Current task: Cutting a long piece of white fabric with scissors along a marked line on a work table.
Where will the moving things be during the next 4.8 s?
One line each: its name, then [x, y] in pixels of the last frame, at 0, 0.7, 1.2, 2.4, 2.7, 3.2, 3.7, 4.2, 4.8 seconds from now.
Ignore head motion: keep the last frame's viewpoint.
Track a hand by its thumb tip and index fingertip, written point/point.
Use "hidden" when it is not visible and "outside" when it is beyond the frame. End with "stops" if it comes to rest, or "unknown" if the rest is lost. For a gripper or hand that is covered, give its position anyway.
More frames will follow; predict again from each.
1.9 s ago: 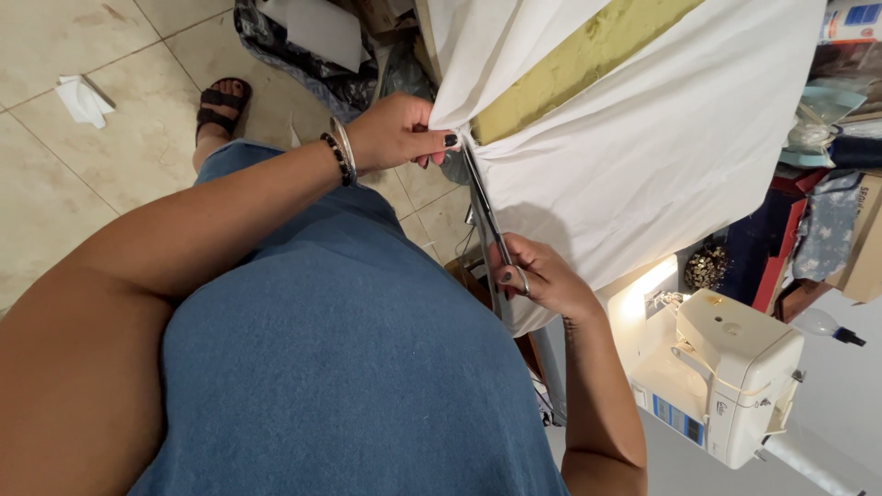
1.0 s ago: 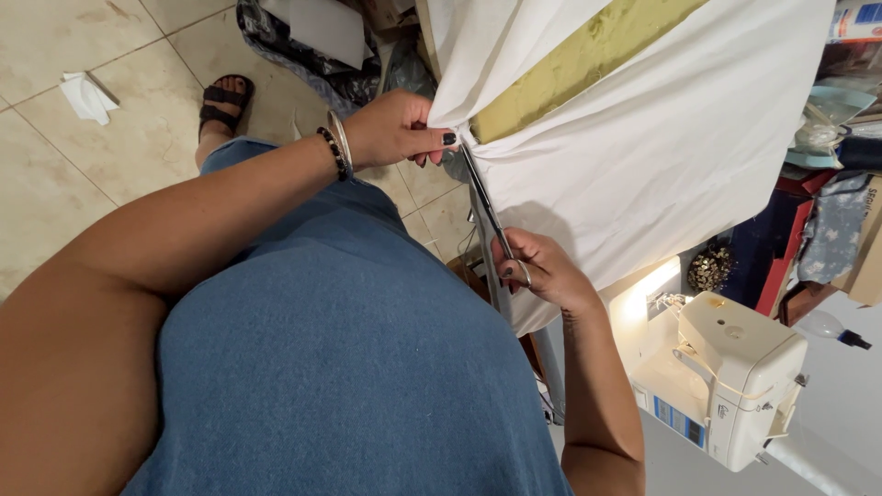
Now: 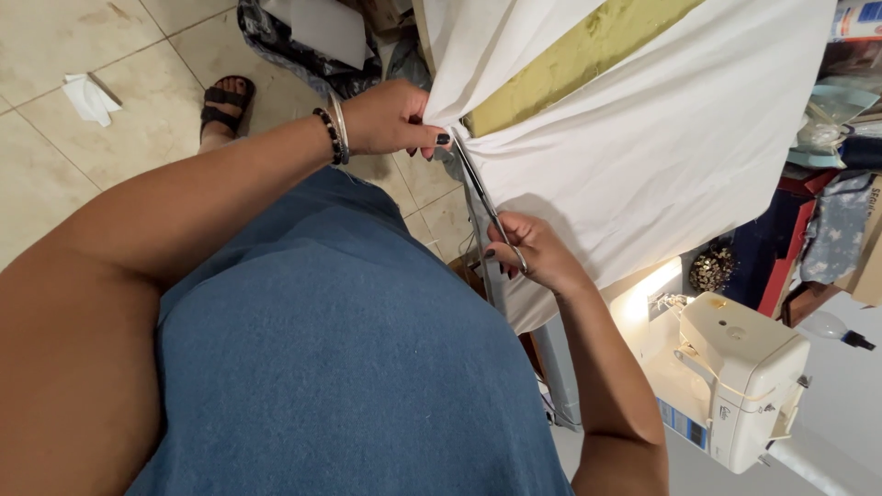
metal scissors: [487, 204] [493, 104] [498, 109] [516, 144] [507, 146] [482, 133] [504, 176] [520, 171] [522, 145]
long white fabric: [620, 132] [622, 133] [620, 150] [572, 168] [551, 170] [525, 162] [525, 150] [519, 142] [537, 165]
left hand: [446, 140]/[429, 154] [441, 125]/[417, 138] [424, 120]/[401, 128] [475, 85]/[472, 93] [453, 86]/[467, 110] [467, 98]/[469, 104] [466, 92]/[469, 103] [449, 107]/[469, 100] [440, 106]/[436, 108]
right hand: [483, 246]/[499, 252] [467, 136]/[475, 128] [475, 144]/[475, 146] [483, 176]/[480, 173] [480, 167]/[481, 167] [469, 162]/[472, 160] [462, 125]/[469, 149] [488, 139]/[481, 163] [476, 132]/[491, 153]

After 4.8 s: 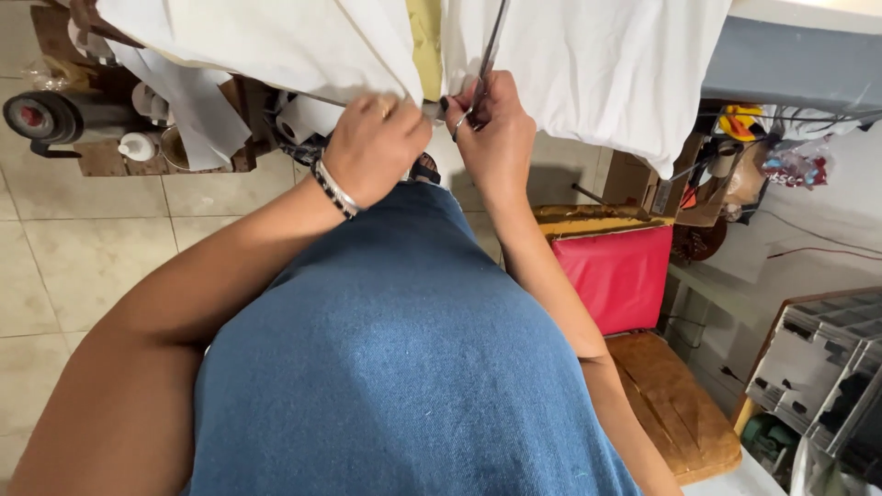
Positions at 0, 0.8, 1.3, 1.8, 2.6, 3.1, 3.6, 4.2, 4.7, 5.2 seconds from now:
metal scissors: [487, 66] [534, 83] [518, 86] [520, 92] [438, 104] [438, 67] [434, 108] [419, 96] [441, 55] [439, 59]
long white fabric: [517, 55] [502, 38] [519, 35] [532, 20] outside outside outside outside outside outside
left hand: [415, 118]/[414, 125] [419, 144]/[426, 133] [436, 101]/[426, 140] [442, 134]/[434, 146] [438, 127]/[435, 141] [436, 128]/[433, 142] [437, 135]/[441, 147] [440, 127]/[435, 152] [444, 144]/[451, 140] [438, 120]/[441, 137]
right hand: [451, 104]/[474, 105] [457, 117]/[489, 114] [455, 123]/[482, 117] [457, 121]/[481, 121] [454, 127]/[460, 113] [452, 120]/[460, 101] [457, 121]/[461, 109] [444, 116]/[445, 105] [452, 111]/[452, 95] [445, 112]/[456, 98]

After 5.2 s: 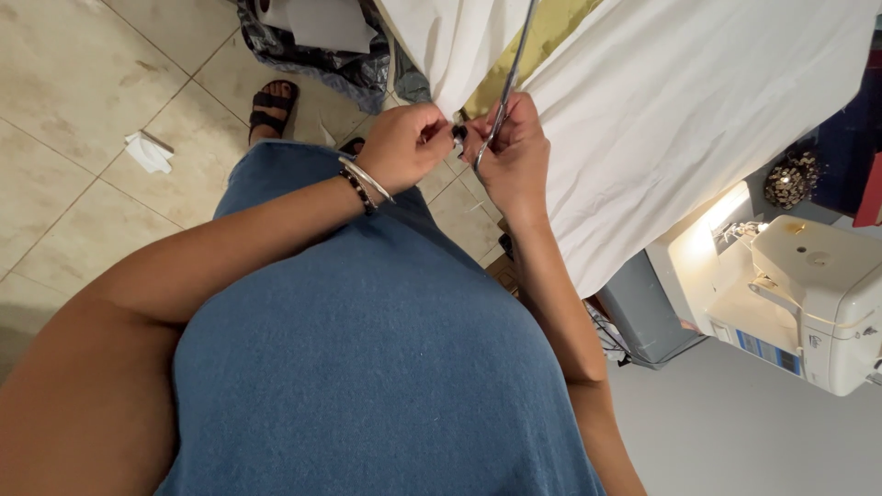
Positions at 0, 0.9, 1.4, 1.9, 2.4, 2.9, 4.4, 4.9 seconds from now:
metal scissors: [507, 88] [506, 199] [496, 208] [499, 207] [499, 204] [531, 128] [477, 91] [493, 91]
right hand: [470, 130]/[493, 128] [498, 239]/[505, 228] [500, 269]/[501, 262] [495, 257]/[499, 252] [479, 245]/[504, 254] [496, 182]/[504, 148] [466, 133]/[466, 129] [465, 132]/[464, 134]

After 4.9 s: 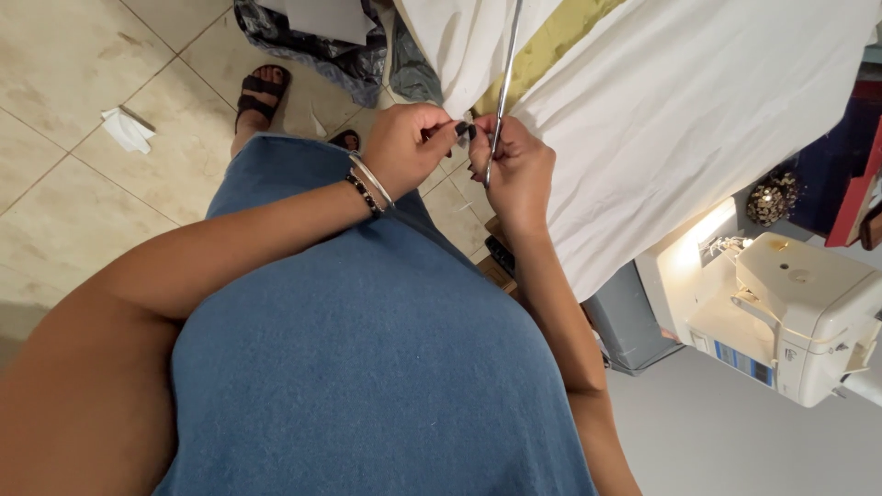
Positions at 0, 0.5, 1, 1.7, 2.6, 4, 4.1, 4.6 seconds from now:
metal scissors: [504, 91] [514, 95] [513, 93] [561, 144] [511, 196] [549, 169] [530, 114] [498, 94]
long white fabric: [623, 110] [629, 115] [630, 114] [636, 91] [631, 81] [634, 83] [633, 90] [638, 107]
right hand: [473, 131]/[472, 133] [478, 128]/[478, 130] [478, 123]/[478, 122] [537, 213]/[534, 196] [507, 256]/[524, 252] [515, 205]/[524, 187] [496, 153]/[495, 138] [475, 126]/[475, 129]

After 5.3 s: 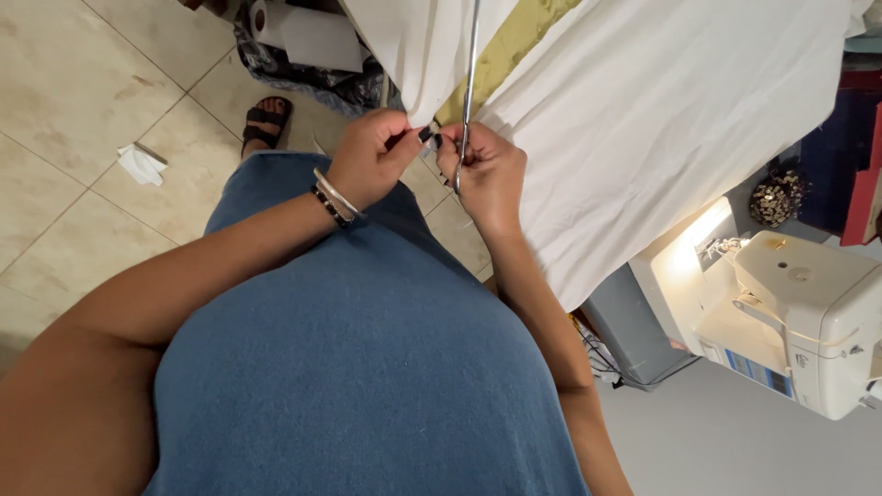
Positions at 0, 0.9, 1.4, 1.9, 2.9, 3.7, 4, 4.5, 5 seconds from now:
metal scissors: [469, 94] [475, 222] [478, 213] [482, 209] [451, 98] [463, 97] stops
long white fabric: [606, 113] [590, 99] [586, 87] [584, 87] [586, 98] [587, 110] stops
right hand: [440, 140]/[442, 141] [471, 280]/[495, 270] [472, 270]/[501, 262] [477, 253]/[512, 252] [440, 136]/[437, 134] [431, 129]/[437, 132] [437, 127]/[442, 131] [435, 132]/[442, 133] [439, 134]/[445, 144]

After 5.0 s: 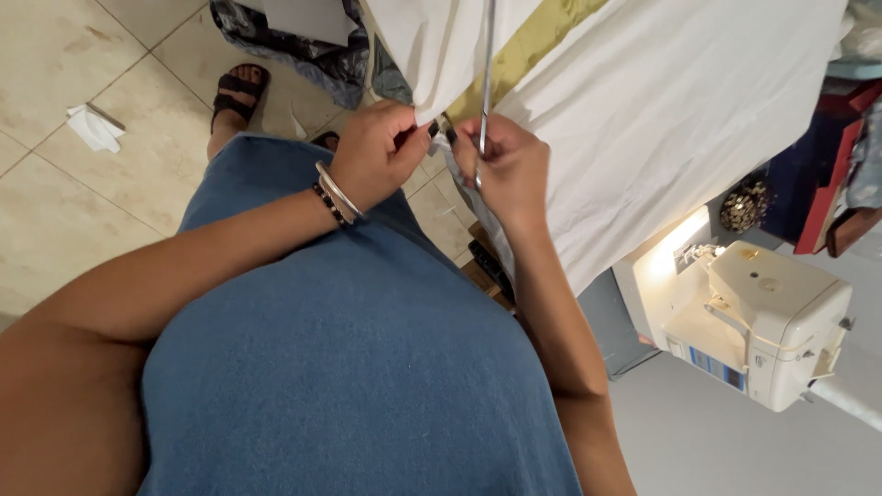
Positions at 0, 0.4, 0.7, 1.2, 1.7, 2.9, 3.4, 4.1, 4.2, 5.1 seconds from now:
metal scissors: [487, 94] [493, 218] [491, 206] [496, 202] [497, 199] [478, 93] [482, 92] [484, 199] [484, 197] [480, 211]
long white fabric: [609, 116] [601, 92] [599, 80] [595, 82] [599, 86] [611, 111] [616, 115] [609, 86] stops
right hand: [453, 131]/[457, 141] [487, 280]/[511, 271] [492, 267]/[511, 270] [496, 258]/[514, 262] [498, 242]/[515, 262] [450, 129]/[448, 135] [451, 128]/[456, 134] [480, 260]/[496, 259] [485, 256]/[494, 258] [467, 247]/[488, 255]

